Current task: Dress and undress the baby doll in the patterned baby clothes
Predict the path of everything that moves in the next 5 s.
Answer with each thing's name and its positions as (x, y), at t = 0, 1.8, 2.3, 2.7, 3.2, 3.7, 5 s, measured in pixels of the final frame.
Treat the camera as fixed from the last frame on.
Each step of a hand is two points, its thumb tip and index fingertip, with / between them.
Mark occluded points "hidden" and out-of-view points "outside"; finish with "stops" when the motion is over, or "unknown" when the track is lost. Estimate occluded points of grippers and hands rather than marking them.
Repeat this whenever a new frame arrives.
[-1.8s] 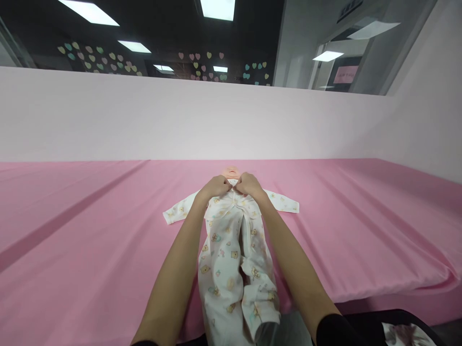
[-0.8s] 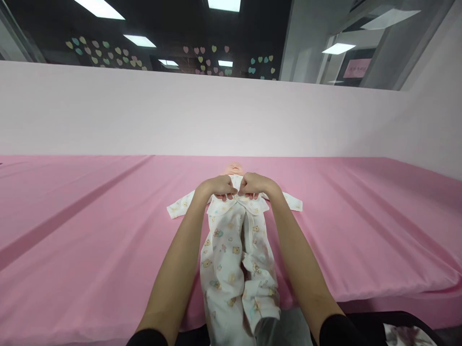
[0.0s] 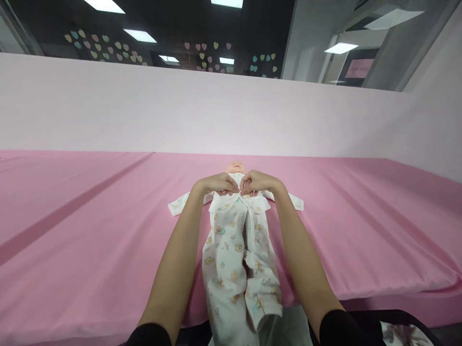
patterned baby top: (238, 199) hidden hidden (261, 189) (215, 188) (257, 190) (207, 197)
patterned baby pants: (237, 259) (237, 259) (237, 259) (237, 259) (237, 259) (237, 251) (244, 284)

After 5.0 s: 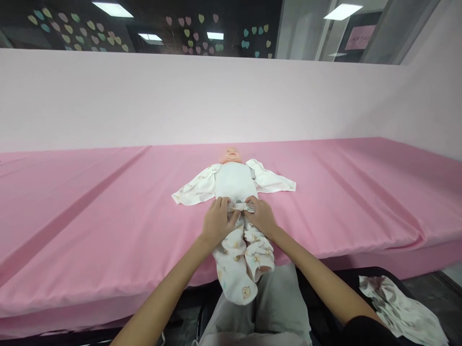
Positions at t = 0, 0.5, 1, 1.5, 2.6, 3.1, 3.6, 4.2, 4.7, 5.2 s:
patterned baby pants: (242, 252) (246, 258) (246, 258) (247, 262) (257, 316) (258, 324) (266, 321) (299, 304) (337, 279) outside
left hand: (236, 212)/(232, 205) (242, 229)/(237, 223) (252, 284)/(228, 238) (240, 268)/(243, 261) outside/(243, 345) (240, 325)/(222, 329) (227, 297)/(211, 270) outside/(263, 282) outside/(289, 332) outside
right hand: (246, 209)/(244, 204) (249, 221)/(252, 220) (260, 283)/(259, 234) (258, 264)/(263, 276) outside (302, 315)/(322, 329) (306, 273)/(322, 295) outside (458, 268)/outside outside/(269, 330)

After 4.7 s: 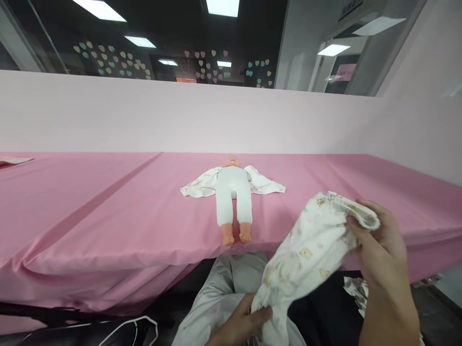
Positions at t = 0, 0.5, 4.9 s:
patterned baby pants: (307, 255) (264, 333) hidden
left hand: (270, 314)/(269, 300) (261, 312)/(276, 307) (203, 186)/(188, 178)
right hand: (353, 218)/(364, 203) outside/(253, 304) (213, 181)/(214, 176)

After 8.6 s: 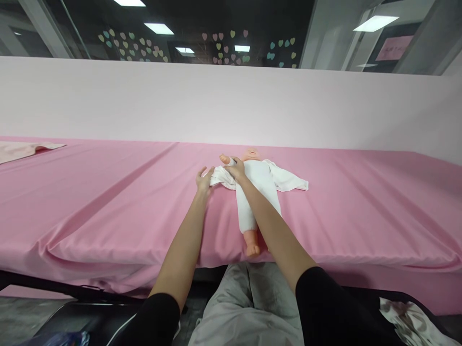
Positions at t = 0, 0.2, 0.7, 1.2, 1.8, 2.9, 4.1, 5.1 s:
baby doll: (258, 182) (258, 182) (255, 181) (257, 182) (257, 178) (208, 168) (194, 170) (194, 170)
patterned baby top: (223, 178) (222, 180) (224, 182) (293, 180) (289, 180) (258, 180) (256, 183) (318, 218)
left hand: (216, 169)/(209, 168) (208, 177)/(204, 168) (212, 173)/(209, 174) (233, 176)/(229, 166) (253, 182)/(236, 169) (202, 171)/(189, 162) unknown
right hand: (226, 167)/(227, 160) (225, 168)/(227, 160) (222, 175)/(216, 169) (270, 168)/(266, 168) (271, 178)/(273, 168) (276, 180)/(276, 179) (288, 173)/(284, 165) (404, 192)/(406, 185)

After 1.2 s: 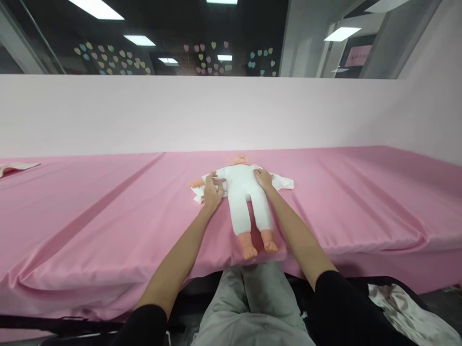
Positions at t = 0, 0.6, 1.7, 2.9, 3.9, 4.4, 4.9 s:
baby doll: (244, 186) (244, 183) (194, 177) (180, 180) stops
patterned baby top: (278, 182) (274, 181) (246, 184) (244, 187) (287, 216) (263, 228) (286, 197)
left hand: (220, 183)/(215, 173) (239, 187)/(223, 175) (188, 180)/(175, 172) unknown
right hand: (256, 172)/(253, 171) (258, 181)/(259, 171) (263, 183)/(263, 181) (273, 175)/(269, 167) (350, 187)/(354, 180) unknown

